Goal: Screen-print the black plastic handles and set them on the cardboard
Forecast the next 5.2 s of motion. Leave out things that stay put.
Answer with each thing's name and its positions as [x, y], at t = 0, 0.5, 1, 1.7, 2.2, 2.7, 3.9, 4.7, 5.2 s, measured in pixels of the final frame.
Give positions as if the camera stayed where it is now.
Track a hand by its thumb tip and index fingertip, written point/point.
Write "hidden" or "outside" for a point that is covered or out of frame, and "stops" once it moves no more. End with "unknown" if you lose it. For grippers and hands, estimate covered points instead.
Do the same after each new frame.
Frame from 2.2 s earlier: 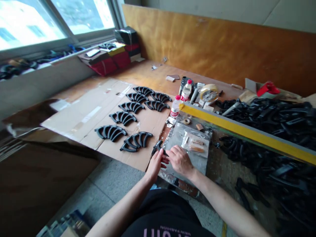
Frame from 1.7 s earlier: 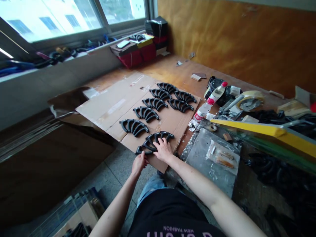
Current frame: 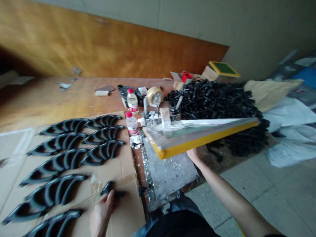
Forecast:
yellow-edged screen printing frame: [190, 134] [190, 134] [190, 134] [191, 130] [186, 161] [179, 159] [188, 132] [185, 127] [185, 127]
small wooden squeegee: [165, 117] [165, 117] [165, 117] [165, 117] [165, 117] [173, 136] [201, 123] stops
black plastic handle: [112, 190] [126, 185] stops
black plastic handle: hidden [214, 142] [210, 134] [186, 150] hidden hidden [180, 146] [120, 199] [136, 193]
black plastic handle: hidden hidden hidden [207, 150] hidden hidden hidden [202, 145] [175, 148]
right hand: [185, 144]/[184, 141] [212, 144]/[212, 141] [202, 137]/[200, 135] [167, 157]/[163, 145] [183, 126]/[183, 117] [174, 138]/[171, 139] [180, 136]/[180, 132] [202, 146]/[200, 144] [176, 142]/[177, 139]

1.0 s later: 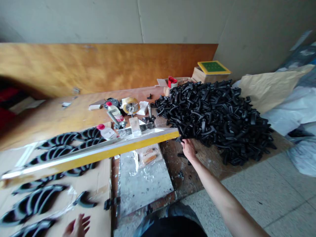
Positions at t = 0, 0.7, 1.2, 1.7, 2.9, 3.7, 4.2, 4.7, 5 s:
yellow-edged screen printing frame: [114, 149] [123, 143] [136, 175] [140, 171] [132, 144] [143, 137] [143, 137] [138, 136] [140, 172]
small wooden squeegee: [135, 126] [135, 126] [135, 126] [136, 147] [95, 140] stops
black plastic handle: [181, 142] [121, 165] hidden hidden [136, 158] [46, 220] [52, 214] stops
black plastic handle: hidden [179, 159] hidden hidden hidden [179, 153] [138, 159] [130, 163] hidden
left hand: [86, 211]/[86, 216] [71, 166]/[81, 162] [109, 180]/[112, 171] [117, 179]/[118, 172] [79, 152]/[93, 144] [77, 210]/[82, 218] [82, 197]/[84, 207] [70, 154]/[92, 152] [91, 174]/[106, 171]
right hand: [182, 143]/[182, 141] [136, 168]/[133, 156] [152, 134]/[152, 125] [143, 147]/[141, 148] [153, 145]/[154, 140] [182, 154]/[181, 151] [147, 151]/[151, 148] [137, 168]/[133, 158] [157, 135]/[155, 131]

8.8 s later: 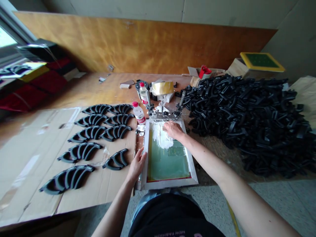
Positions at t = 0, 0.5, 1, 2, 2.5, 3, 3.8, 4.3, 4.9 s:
yellow-edged screen printing frame: [168, 151] [168, 152] [171, 141] [170, 124] [170, 124] [170, 124] [170, 124] [170, 150] [168, 152]
small wooden squeegee: [165, 128] [166, 142] [166, 110] [166, 110] [166, 110] [166, 110] [166, 110] [166, 110] [168, 141]
black plastic handle: hidden hidden hidden [106, 174] [108, 168] [111, 161] stops
black plastic handle: hidden hidden hidden hidden [207, 141] [204, 134] [165, 140] hidden hidden
left hand: [147, 153]/[145, 148] [147, 153]/[146, 148] [132, 133]/[140, 132] [108, 175]/[111, 176] unknown
right hand: [166, 131]/[164, 131] [168, 142]/[166, 143] [186, 115]/[186, 109] [205, 118]/[209, 114] [203, 130]/[204, 126] [201, 134]/[204, 129] [165, 145]/[162, 137] [188, 122]/[187, 119] [171, 140]/[168, 142]

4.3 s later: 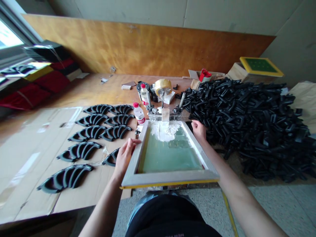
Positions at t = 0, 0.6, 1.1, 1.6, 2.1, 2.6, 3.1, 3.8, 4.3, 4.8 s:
yellow-edged screen printing frame: [168, 150] [167, 153] [167, 153] [172, 120] [172, 122] [172, 122] [174, 122] [166, 152] [166, 152] [169, 150]
small wooden squeegee: [165, 115] [167, 142] [164, 132] [165, 109] [165, 109] [165, 109] [165, 109] [166, 126] [165, 141] [167, 111]
black plastic handle: hidden hidden hidden [169, 140] [138, 164] [124, 165] [102, 167] stops
black plastic handle: hidden hidden hidden hidden hidden [194, 149] [165, 140] hidden hidden hidden
left hand: [133, 139]/[140, 141] [146, 154]/[144, 148] [145, 152]/[142, 146] [131, 122]/[137, 120] [134, 160]/[141, 164] unknown
right hand: [187, 124]/[186, 120] [170, 141]/[168, 143] [165, 136]/[163, 132] [183, 127]/[183, 126] [177, 154]/[171, 155] [197, 151]/[191, 151] [167, 144]/[164, 142] [165, 130]/[164, 128] [169, 142]/[165, 142] [177, 115]/[176, 108]

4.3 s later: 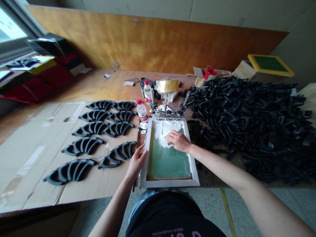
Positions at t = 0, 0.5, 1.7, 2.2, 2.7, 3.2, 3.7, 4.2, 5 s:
yellow-edged screen printing frame: [169, 151] [173, 149] [174, 123] [174, 123] [174, 123] [174, 123] [174, 123] [177, 123] [169, 150]
small wooden squeegee: [168, 140] [171, 109] [171, 109] [171, 109] [171, 109] [171, 109] [171, 109] [171, 109] [171, 142]
black plastic handle: [132, 148] hidden [126, 145] [127, 142] [122, 137] [127, 141] stops
black plastic handle: [126, 150] [126, 150] [120, 148] [121, 144] [116, 138] [122, 142] stops
black plastic handle: [120, 152] [120, 152] [114, 152] [115, 146] [109, 140] [116, 143] stops
black plastic handle: [114, 156] [114, 156] [109, 157] [110, 150] [104, 143] [110, 145] stops
black plastic handle: [107, 163] [107, 163] [100, 164] [100, 155] [96, 146] [103, 148] stops
black plastic handle: hidden hidden [95, 180] [95, 177] [95, 177] [109, 170] [122, 163] [121, 165] [121, 167]
left hand: [147, 151]/[146, 145] [140, 139]/[144, 137] [104, 176]/[107, 186] [114, 157]/[111, 155] [107, 166]/[106, 163] unknown
right hand: [172, 140]/[168, 141] [181, 113]/[180, 106] [120, 164]/[118, 157] [116, 156]/[117, 155] [118, 150]/[116, 147] [201, 149]/[197, 143] [174, 137]/[178, 139] [168, 143]/[167, 135] [172, 141]/[170, 143]

